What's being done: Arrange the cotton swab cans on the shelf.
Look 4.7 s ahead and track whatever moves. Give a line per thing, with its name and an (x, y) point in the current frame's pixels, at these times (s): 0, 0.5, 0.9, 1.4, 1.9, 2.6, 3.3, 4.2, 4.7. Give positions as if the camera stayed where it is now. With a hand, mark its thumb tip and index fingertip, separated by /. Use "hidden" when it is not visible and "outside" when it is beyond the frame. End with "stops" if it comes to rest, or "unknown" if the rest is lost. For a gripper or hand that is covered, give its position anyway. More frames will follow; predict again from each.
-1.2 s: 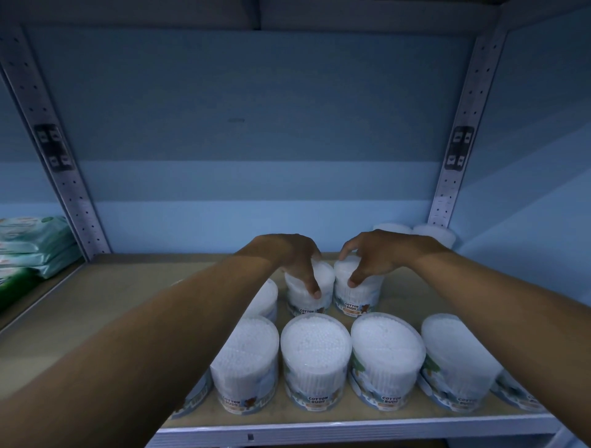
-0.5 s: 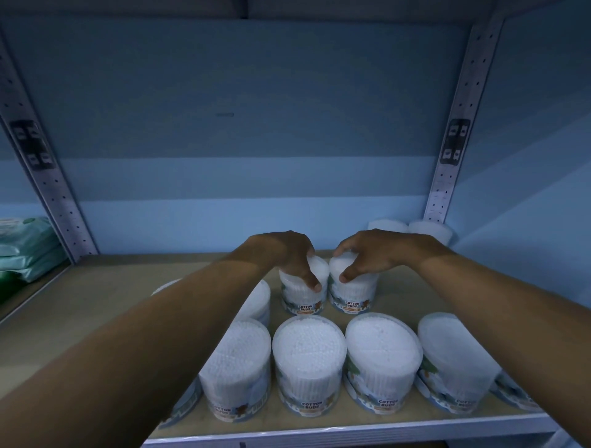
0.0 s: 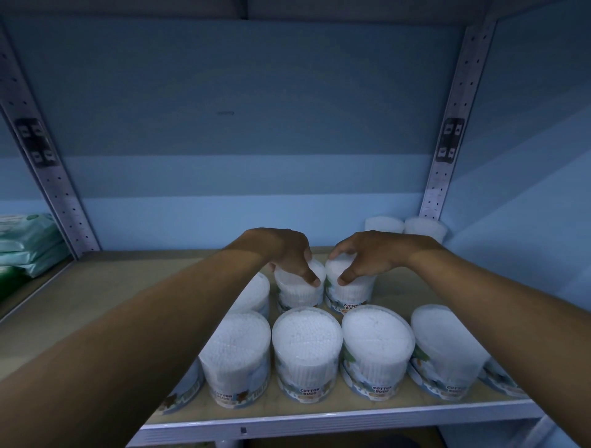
white cotton swab can: (299, 287) (296, 293) (296, 296) (296, 296) (304, 300) (304, 300) (304, 300) hidden hidden
white cotton swab can: (384, 226) (384, 226) (384, 226) (384, 226) (384, 226) (384, 226) (388, 237) (391, 250) (405, 273)
white cotton swab can: (425, 230) (425, 230) (425, 230) (425, 230) (425, 230) (425, 230) (423, 239) (432, 253) (453, 277)
left hand: (322, 282)/(308, 257) (324, 296)/(306, 272) (324, 300)/(307, 273) (323, 302)/(303, 277) (321, 282)/(309, 260) (359, 253)/(359, 232) (393, 239)/(387, 212) (406, 247)/(390, 228) (419, 275)/(395, 250)
right hand: (338, 279)/(328, 254) (338, 291)/(327, 263) (339, 298)/(327, 268) (340, 302)/(328, 271) (337, 278)/(332, 258) (409, 254)/(404, 244) (406, 231)/(411, 216) (416, 246)/(414, 226) (430, 273)/(424, 252)

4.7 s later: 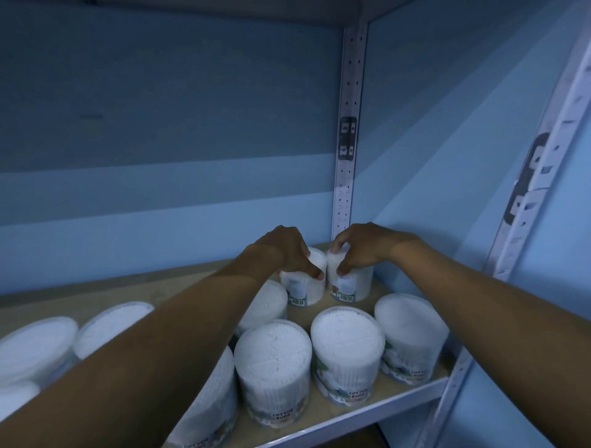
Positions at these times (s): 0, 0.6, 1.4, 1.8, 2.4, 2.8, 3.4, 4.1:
white cotton swab can: (304, 279) (306, 280) (309, 283) (311, 284) (310, 285) (310, 283) (309, 285) (310, 292)
white cotton swab can: (350, 275) (355, 277) (354, 272) (355, 272) (354, 273) (355, 274) (354, 275) (358, 284)
left hand: (325, 276)/(305, 253) (320, 279)/(308, 245) (326, 284)/(317, 251) (339, 274)/(316, 248) (334, 280)/(320, 249) (331, 278)/(317, 248) (329, 281)/(316, 250) (333, 289)/(315, 255)
right hand: (337, 273)/(332, 251) (337, 268)/(340, 244) (338, 268)/(336, 244) (352, 270)/(334, 238) (342, 271)/(336, 244) (337, 269)/(334, 244) (342, 272)/(329, 246) (339, 274)/(329, 250)

